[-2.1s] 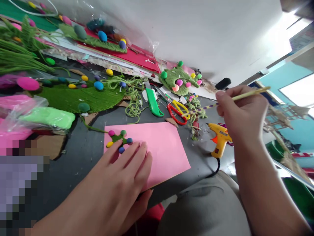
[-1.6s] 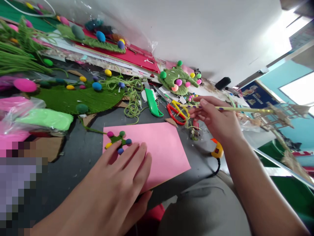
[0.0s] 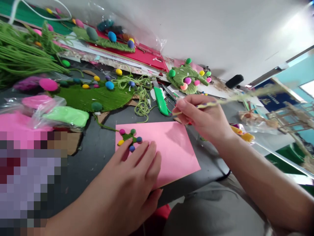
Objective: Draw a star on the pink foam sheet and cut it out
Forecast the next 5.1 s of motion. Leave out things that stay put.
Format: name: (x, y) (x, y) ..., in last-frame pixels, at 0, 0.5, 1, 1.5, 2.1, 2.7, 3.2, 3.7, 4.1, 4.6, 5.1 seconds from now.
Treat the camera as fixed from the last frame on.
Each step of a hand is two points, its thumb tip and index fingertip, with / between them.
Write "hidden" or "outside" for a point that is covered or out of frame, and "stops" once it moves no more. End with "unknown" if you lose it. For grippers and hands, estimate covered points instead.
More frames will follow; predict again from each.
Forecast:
yellow pencil with purple dots: (216, 103) (151, 88) (150, 96) (149, 94) (150, 95) (143, 93) (143, 94) (139, 93) (136, 96) (132, 93) (126, 93)
right hand: (175, 100)/(174, 111) (111, 112)/(133, 121) (109, 120)/(133, 127) (109, 123)/(134, 124) (110, 123)/(133, 125) (110, 127)/(131, 127) (112, 128)/(132, 127) (107, 132)/(132, 126) (110, 130)/(131, 127) (108, 134)/(129, 128) (109, 132)/(127, 128)

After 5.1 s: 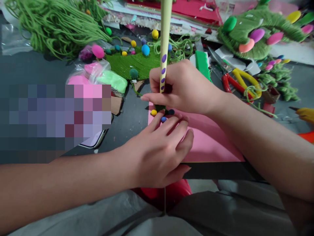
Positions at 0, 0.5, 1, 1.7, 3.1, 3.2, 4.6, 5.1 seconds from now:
yellow pencil with purple dots: (164, 47) (163, 48) (176, 49) (216, 58) (232, 74) (232, 73) stops
right hand: (144, 98)/(161, 95) (143, 100)/(162, 95) (142, 101)/(165, 97) (162, 79)/(178, 90) (163, 98)/(181, 102) stops

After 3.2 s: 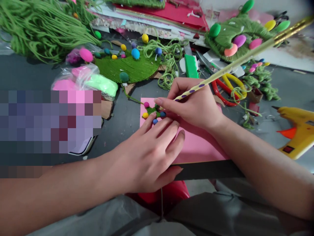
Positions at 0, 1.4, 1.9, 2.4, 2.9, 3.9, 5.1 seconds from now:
yellow pencil with purple dots: (215, 77) (213, 76) (213, 76) (215, 75) (221, 81) (223, 100) (219, 91)
right hand: (154, 99)/(171, 104) (155, 100)/(172, 106) (156, 100)/(172, 106) (156, 97)/(174, 104) (152, 116)/(174, 112) (159, 110)/(177, 118) (159, 107)/(176, 116)

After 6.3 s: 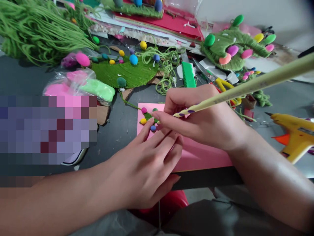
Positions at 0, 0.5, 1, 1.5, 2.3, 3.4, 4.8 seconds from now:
yellow pencil with purple dots: (216, 100) (212, 102) (210, 103) (217, 110) (232, 110) (220, 106) (207, 108)
right hand: (157, 113)/(173, 123) (154, 115)/(173, 123) (154, 116)/(173, 123) (157, 118)/(176, 124) (164, 110)/(181, 123) (157, 116)/(173, 124) (142, 117)/(166, 126)

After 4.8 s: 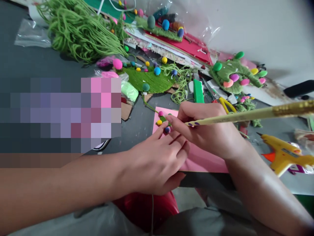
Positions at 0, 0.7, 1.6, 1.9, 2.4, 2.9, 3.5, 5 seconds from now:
yellow pencil with purple dots: (221, 119) (220, 107) (205, 97) (202, 95) (202, 94) (198, 84) (199, 82) (254, 99)
right hand: (168, 118)/(184, 129) (170, 106)/(184, 117) (155, 107)/(172, 116) (155, 106)/(170, 115) (155, 107)/(173, 116) (156, 100)/(174, 110) (158, 100)/(175, 110) (193, 86)/(180, 97)

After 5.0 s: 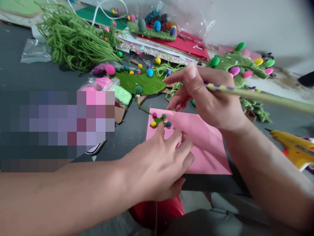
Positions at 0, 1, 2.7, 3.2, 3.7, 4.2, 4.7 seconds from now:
yellow pencil with purple dots: (240, 92) (198, 135) (200, 119) (200, 119) (198, 110) (211, 96) (205, 91)
left hand: (183, 175)/(184, 153) (147, 131)/(153, 125) unknown
right hand: (174, 84)/(166, 97) (165, 119)/(163, 120) (158, 125)/(173, 128) (157, 124)/(172, 128) (155, 117)/(172, 124) (151, 118)/(171, 124) (152, 112)/(171, 123)

